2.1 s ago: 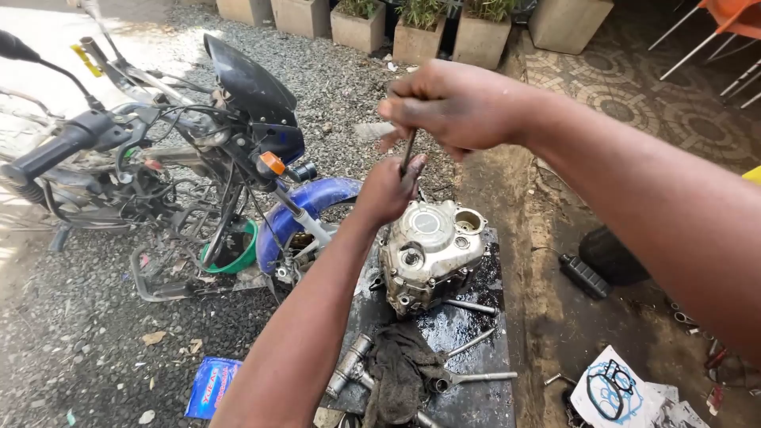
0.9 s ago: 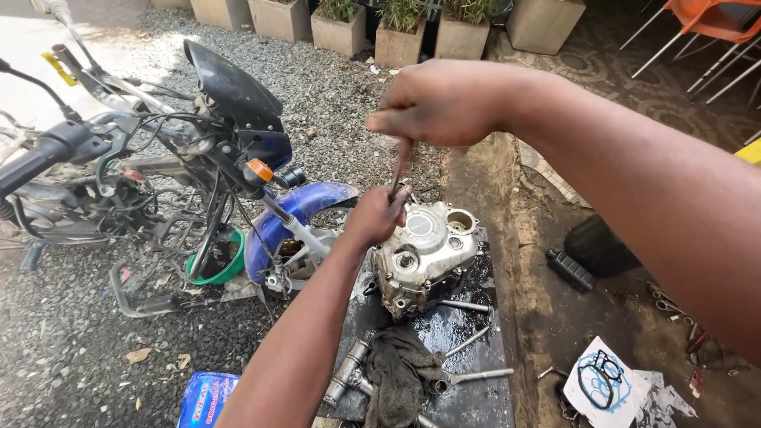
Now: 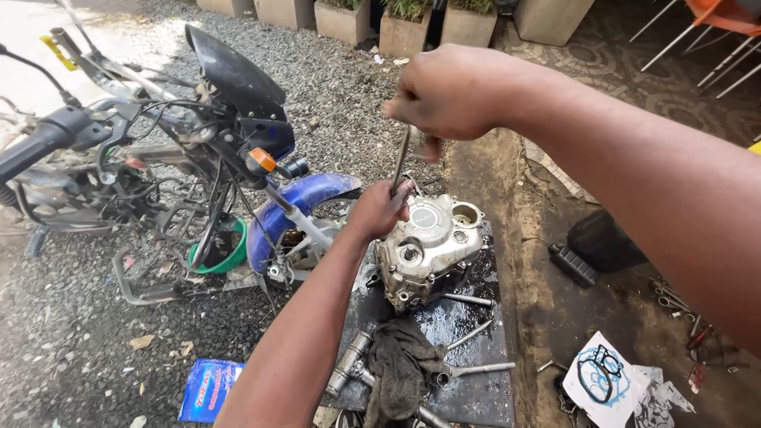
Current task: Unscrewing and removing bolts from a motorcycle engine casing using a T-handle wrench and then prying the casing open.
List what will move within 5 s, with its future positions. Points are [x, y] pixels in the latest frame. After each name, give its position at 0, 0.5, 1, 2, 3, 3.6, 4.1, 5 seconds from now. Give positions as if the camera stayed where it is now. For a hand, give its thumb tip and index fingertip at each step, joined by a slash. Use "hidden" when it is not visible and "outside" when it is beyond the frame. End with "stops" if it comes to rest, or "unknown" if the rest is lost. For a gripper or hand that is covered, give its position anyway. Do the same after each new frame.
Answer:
metal T-handle socket wrench: [401, 160] [395, 161] [399, 160] [403, 166] [397, 169] [396, 170] [397, 172] [541, 173]
left hand: [412, 186]/[406, 207] [411, 188]/[406, 209] [411, 190]/[405, 213] [410, 196]/[406, 220] [399, 205]/[399, 227] [399, 202]/[400, 223] [399, 206]/[400, 223] [525, 225]/[509, 232]
right hand: [382, 112]/[431, 142] [379, 80]/[387, 82] [381, 96]/[433, 119] [383, 123]/[433, 130] [394, 122]/[406, 119] [396, 100]/[402, 80] [403, 94]/[408, 65] [565, 123]/[560, 118]

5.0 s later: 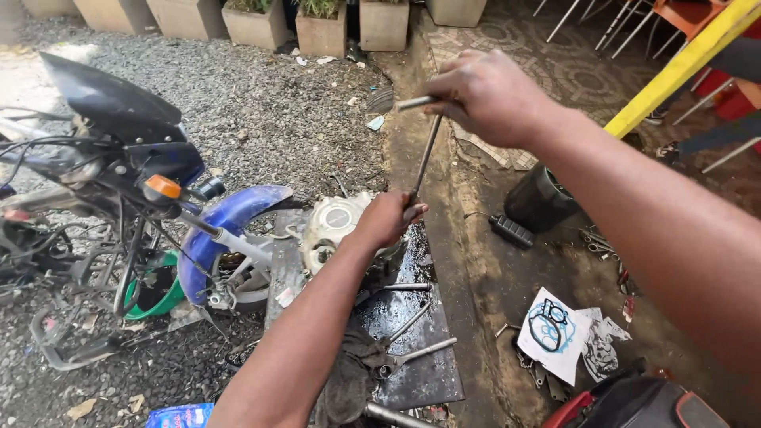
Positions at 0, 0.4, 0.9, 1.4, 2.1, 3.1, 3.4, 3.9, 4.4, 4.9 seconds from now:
metal T-handle socket wrench: [426, 157] [425, 163] [444, 139] [439, 136] [433, 138] [430, 151] [424, 147] [429, 150] [430, 155] [416, 162]
left hand: [428, 208]/[418, 217] [435, 208]/[416, 217] [457, 145]/[447, 177] [448, 147]/[441, 170] [436, 159]/[428, 187] [433, 176]/[428, 200] [429, 174]/[423, 200] [432, 180]/[428, 206] [430, 187]/[426, 207] [423, 190]/[420, 209]
right hand: [424, 107]/[422, 102] [448, 118]/[409, 121] [432, 77]/[476, 81] [414, 89]/[430, 101] [428, 85]/[448, 92] [436, 72]/[443, 75] [417, 84]/[429, 83] [424, 105]/[448, 117] [445, 76]/[436, 68] [415, 132]/[428, 103]

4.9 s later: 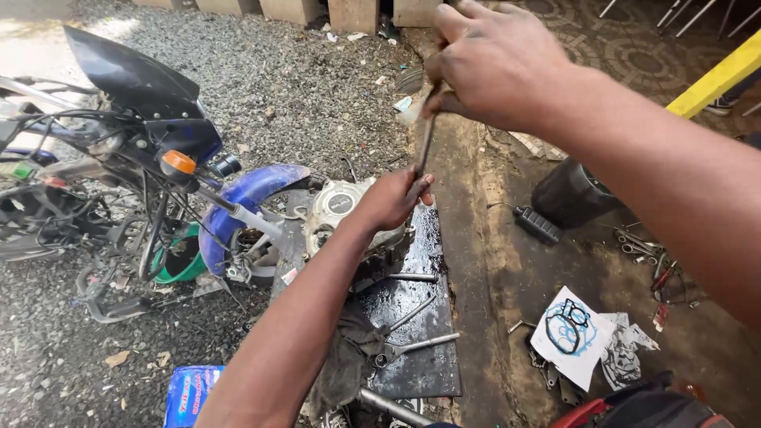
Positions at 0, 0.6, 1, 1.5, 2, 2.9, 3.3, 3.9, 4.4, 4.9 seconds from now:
metal T-handle socket wrench: [423, 149] [434, 151] [435, 157] [415, 169] [412, 173] [358, 167] [342, 194] [347, 175] [340, 163] [339, 182]
left hand: [432, 179]/[428, 200] [424, 202]/[420, 213] [425, 207]/[424, 210] [382, 251]/[361, 179] [380, 252]/[358, 179] [363, 234]/[365, 245] [360, 242]/[360, 252] [357, 206]/[357, 218] [350, 180]/[360, 194] [361, 191]/[362, 216]
right hand: [418, 117]/[436, 84] [409, 88]/[481, 102] [496, 95]/[403, 115] [409, 131]/[443, 120] [387, 72]/[426, 111] [352, 117]/[355, 108] [331, 150]/[300, 149] [326, 110]/[367, 139] [339, 88]/[390, 86] [256, 146]/[298, 152]

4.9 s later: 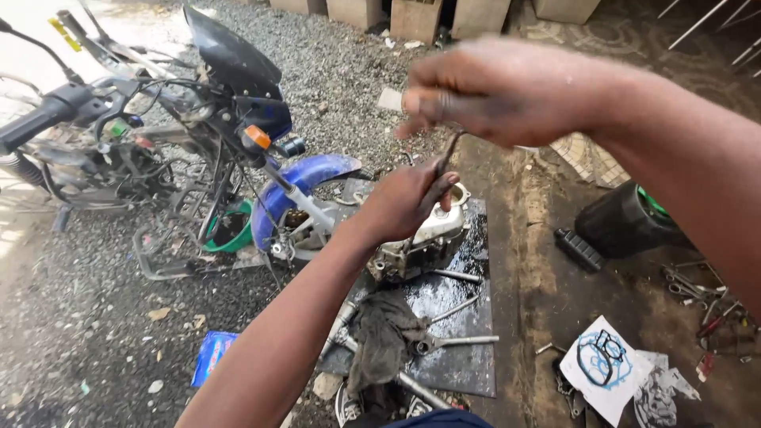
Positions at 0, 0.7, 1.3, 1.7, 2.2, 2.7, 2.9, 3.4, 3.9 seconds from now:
metal T-handle socket wrench: [445, 160] [444, 165] [435, 170] [432, 168] [433, 169] [426, 170] [433, 175] [432, 180] [418, 197]
left hand: [455, 174]/[446, 200] [453, 188]/[444, 213] [445, 196]/[437, 223] [442, 195]/[437, 221] [441, 196]/[437, 222] [435, 198]/[431, 225] [441, 201]/[437, 222] [438, 209]/[434, 233] [406, 265]/[390, 193]
right hand: [401, 114]/[422, 127] [450, 118]/[491, 137] [407, 120]/[450, 126] [417, 113]/[449, 100] [422, 127]/[471, 139] [424, 115]/[458, 126] [429, 113]/[476, 126] [433, 94]/[443, 94] [424, 194]/[414, 140]

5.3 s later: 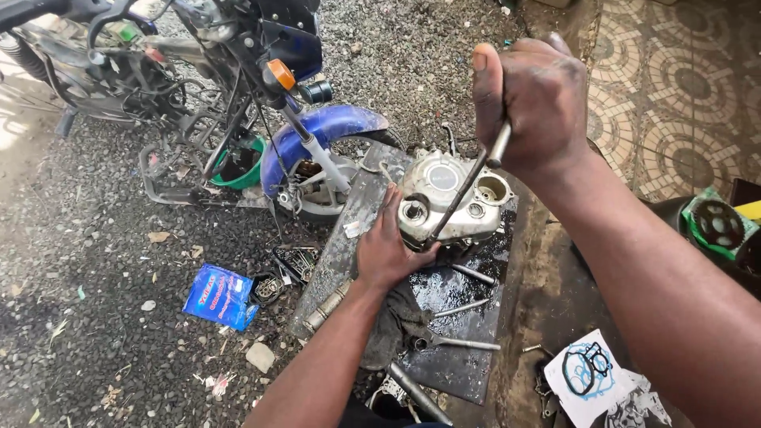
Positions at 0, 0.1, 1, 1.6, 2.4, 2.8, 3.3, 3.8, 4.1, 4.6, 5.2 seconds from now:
metal T-handle socket wrench: [464, 190] [462, 195] [422, 147] [428, 135] [451, 117] [457, 128] [454, 128] [447, 127] [450, 128] [449, 132] [425, 127]
left hand: [442, 248]/[398, 190] [443, 248]/[398, 190] [400, 208]/[402, 198] [445, 155]/[437, 147] [463, 132]/[452, 158] [468, 141]/[453, 164] [463, 144]/[448, 173] [457, 143]/[443, 173] [454, 152]/[445, 179] [456, 149]/[445, 177] [436, 146]/[429, 174]
right hand: [485, 56]/[499, 119] [487, 53]/[498, 119] [391, 46]/[450, 70] [426, 84]/[426, 35] [467, 48]/[511, 104] [452, 29]/[451, 70] [450, 25]/[475, 57] [445, 23]/[467, 50] [464, 31]/[487, 64] [464, 25]/[484, 69] [424, 80]/[459, 119]

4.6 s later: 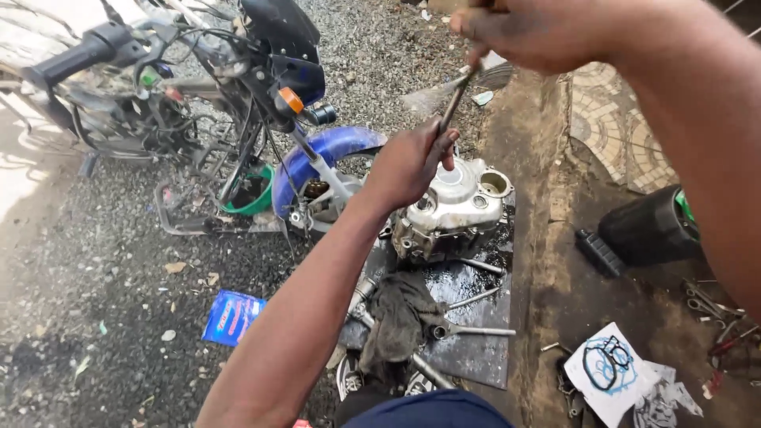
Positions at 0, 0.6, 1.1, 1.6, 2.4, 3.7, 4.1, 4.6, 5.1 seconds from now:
metal T-handle socket wrench: [447, 117] [427, 113] [436, 116] [426, 128] [422, 155] [418, 149] [422, 157] stops
left hand: [454, 133]/[448, 160] [437, 132]/[433, 160] [447, 138]/[441, 156] [437, 149]/[428, 164] [440, 251]/[390, 217] [407, 208]/[401, 201] [410, 216]/[404, 210] [420, 233]/[398, 208] [434, 254]/[392, 220]
right hand: [452, 26]/[471, 60] [425, 67]/[455, 97] [428, 34]/[467, 67] [443, 104]/[411, 63] [402, 97]/[449, 105] [383, 86]/[433, 87] [432, 119]/[423, 90] [388, 111]/[427, 103] [391, 96]/[428, 107]

